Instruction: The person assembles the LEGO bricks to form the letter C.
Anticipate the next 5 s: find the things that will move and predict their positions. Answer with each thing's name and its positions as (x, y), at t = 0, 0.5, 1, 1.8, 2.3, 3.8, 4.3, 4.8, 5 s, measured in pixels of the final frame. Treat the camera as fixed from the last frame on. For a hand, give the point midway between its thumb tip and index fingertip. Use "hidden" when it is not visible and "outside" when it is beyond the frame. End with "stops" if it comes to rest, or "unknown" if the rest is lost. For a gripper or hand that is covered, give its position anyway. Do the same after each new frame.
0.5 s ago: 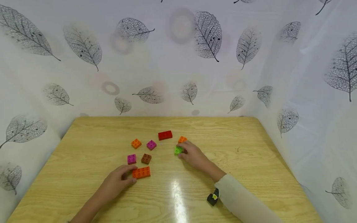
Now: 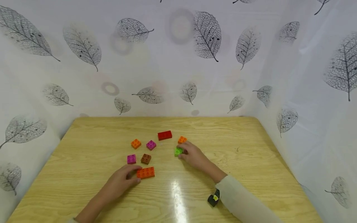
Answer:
long orange brick: (146, 173) (156, 172) (165, 170) (174, 165) stops
lime green square brick: (178, 151) (182, 153) (182, 155) (183, 162) stops
left hand: (142, 173) (152, 173) (161, 170) (170, 165) (171, 165) (171, 165) (149, 158) (129, 154) (129, 156)
right hand: (177, 152) (180, 153) (182, 156) (182, 163) stops

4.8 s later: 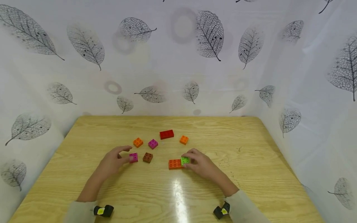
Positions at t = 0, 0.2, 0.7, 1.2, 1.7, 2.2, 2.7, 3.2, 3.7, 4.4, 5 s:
magenta square brick: (134, 157) (134, 157) (133, 157) (133, 156) (139, 155) (154, 159) (164, 161) (168, 163) stops
left hand: (131, 152) (131, 154) (133, 157) (132, 156) (138, 155) (154, 159) (165, 162) (169, 163) stops

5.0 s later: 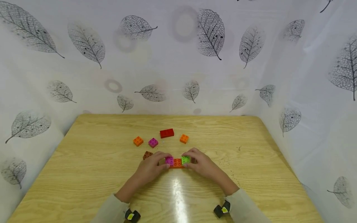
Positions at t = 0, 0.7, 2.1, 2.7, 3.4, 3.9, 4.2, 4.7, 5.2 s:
brown square brick: (147, 155) hidden (149, 157) (150, 156) (161, 158) (166, 159) (167, 158) stops
left hand: (171, 162) (163, 157) (149, 157) (151, 156) (163, 158) (168, 160) (169, 159) stops

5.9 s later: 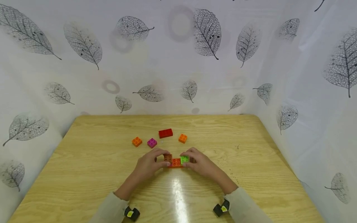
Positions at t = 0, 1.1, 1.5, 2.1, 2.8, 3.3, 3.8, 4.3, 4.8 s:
orange square brick: (137, 142) (137, 142) (137, 142) (137, 142) (137, 141) (137, 141) (143, 143) (151, 147) (159, 151)
left hand: (170, 159) (169, 158) (154, 149) (138, 138) (137, 140) (138, 139) (144, 142) (152, 146) (161, 151)

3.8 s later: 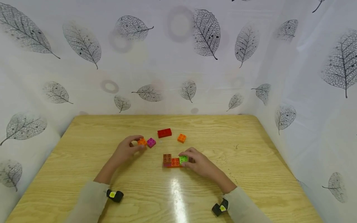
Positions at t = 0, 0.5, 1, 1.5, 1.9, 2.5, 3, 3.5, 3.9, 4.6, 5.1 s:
orange square brick: (142, 142) (150, 147) (158, 150) (165, 155) (166, 155) stops
left hand: (143, 142) (151, 146) (160, 150) (166, 155) (168, 155) (169, 156) (169, 156) (169, 156) (168, 155) (152, 144) (148, 142)

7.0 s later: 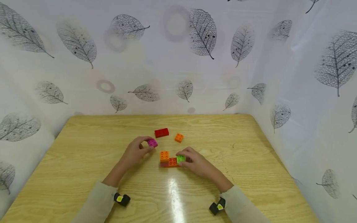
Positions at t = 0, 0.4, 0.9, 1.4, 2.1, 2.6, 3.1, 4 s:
magenta square brick: (152, 143) (154, 145) (159, 148) (163, 151) stops
left hand: (152, 144) (155, 145) (159, 148) (163, 152) stops

